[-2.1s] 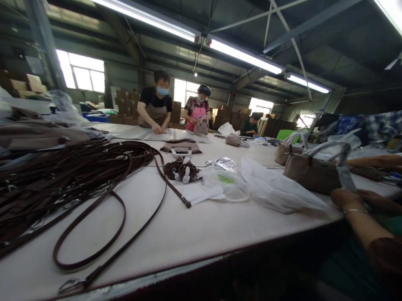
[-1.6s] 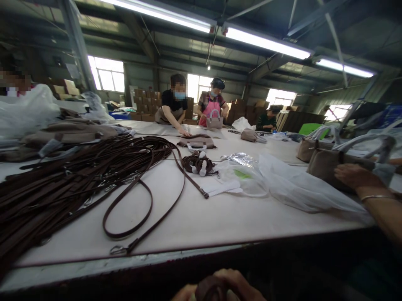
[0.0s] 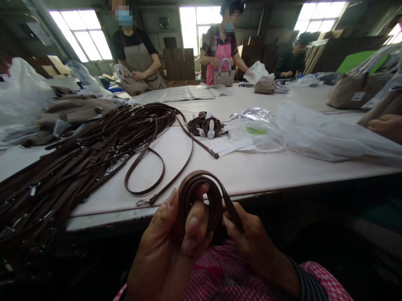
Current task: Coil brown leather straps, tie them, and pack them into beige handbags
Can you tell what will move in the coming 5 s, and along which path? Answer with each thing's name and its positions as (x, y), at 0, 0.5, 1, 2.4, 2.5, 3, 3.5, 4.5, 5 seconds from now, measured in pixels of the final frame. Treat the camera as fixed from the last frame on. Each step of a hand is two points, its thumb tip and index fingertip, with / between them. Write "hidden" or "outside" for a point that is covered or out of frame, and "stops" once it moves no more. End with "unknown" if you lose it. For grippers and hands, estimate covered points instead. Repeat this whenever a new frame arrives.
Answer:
brown leather strap: (200, 199) (180, 176) (201, 182) (229, 202) (229, 203) (225, 207) (214, 218) (184, 168) (192, 158)
left hand: (189, 193)/(204, 192) (165, 179)/(180, 166) (203, 194)/(207, 177) (217, 212)/(225, 220) (217, 213)/(226, 226) (215, 209)/(222, 227) (217, 237)/(219, 229) (172, 159)/(188, 161) (200, 160)/(199, 160)
right hand: (225, 219)/(217, 209) (208, 229)/(197, 239) (247, 240)/(236, 229) (232, 226)/(223, 208) (233, 226)/(223, 211) (230, 224)/(222, 215) (225, 229)/(215, 222) (210, 190)/(196, 203) (204, 196)/(198, 207)

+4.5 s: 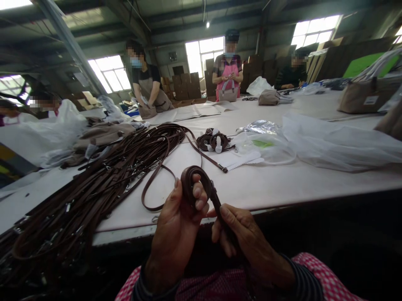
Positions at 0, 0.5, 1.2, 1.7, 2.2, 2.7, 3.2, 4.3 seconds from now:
brown leather strap: (195, 184) (202, 174) (221, 184) (219, 181) (221, 186) stops
left hand: (184, 177)/(198, 177) (209, 176)/(208, 175) (235, 201)/(227, 200) (235, 198)/(228, 200) (218, 192)/(228, 191) (211, 183)/(214, 193) (220, 194)/(223, 199) (222, 202)/(226, 189)
right hand: (220, 205)/(207, 219) (215, 212)/(209, 223) (240, 194)/(243, 197) (236, 194)/(229, 191) (234, 194)/(228, 194) (234, 195)/(226, 193) (234, 194)/(226, 192) (234, 188)/(224, 193)

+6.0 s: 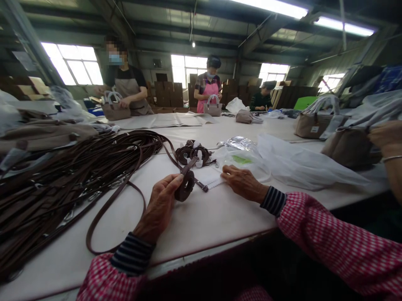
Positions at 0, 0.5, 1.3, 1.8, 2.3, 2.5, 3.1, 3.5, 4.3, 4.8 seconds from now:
brown leather strap: (185, 183) (184, 183) (186, 187) (189, 185) (201, 201) (202, 209) (200, 207) (198, 205) (198, 218) (196, 217)
white serrated tie strip: (215, 181) (218, 178) (219, 204) (217, 205) (229, 230) (228, 236) (220, 215) (215, 217) (201, 202) (197, 205)
left hand: (183, 175)/(188, 181) (180, 174)/(184, 170) (183, 176)/(188, 174) (185, 177)/(191, 178) (208, 212)/(204, 212) (213, 223)/(207, 230) (210, 218)/(207, 221) (211, 219)/(207, 220) (194, 199)/(195, 206) (192, 194)/(193, 202)
right hand: (228, 178)/(226, 182) (229, 170)/(228, 175) (215, 201)/(216, 211) (209, 198)/(206, 204) (217, 220)/(213, 228) (217, 228)/(216, 238) (212, 215)/(211, 223) (208, 214)/(211, 225) (200, 203)/(204, 208) (198, 207)/(205, 212)

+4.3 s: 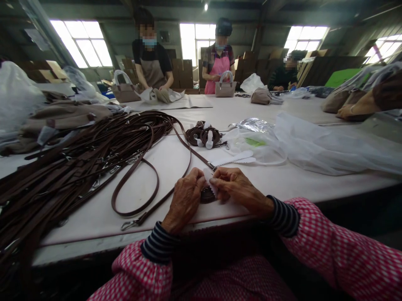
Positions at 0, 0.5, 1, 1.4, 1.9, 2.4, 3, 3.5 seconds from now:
right hand: (210, 180)/(213, 185) (207, 183)/(213, 189) (203, 179)/(213, 189) (205, 178)/(214, 187) (207, 180)/(211, 175) (210, 188)/(213, 189) (205, 189)/(211, 185) (208, 189)/(211, 188)

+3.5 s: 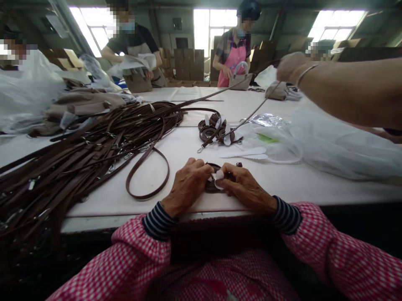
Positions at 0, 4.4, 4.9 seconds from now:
beige ribbed handbag: hidden (12, 79) outside
left hand: (207, 174)/(211, 178) (105, 168)/(102, 159) (2, 158)/(10, 157)
right hand: (217, 182)/(220, 181) (9, 16)/(24, 29) outside/(12, 21)

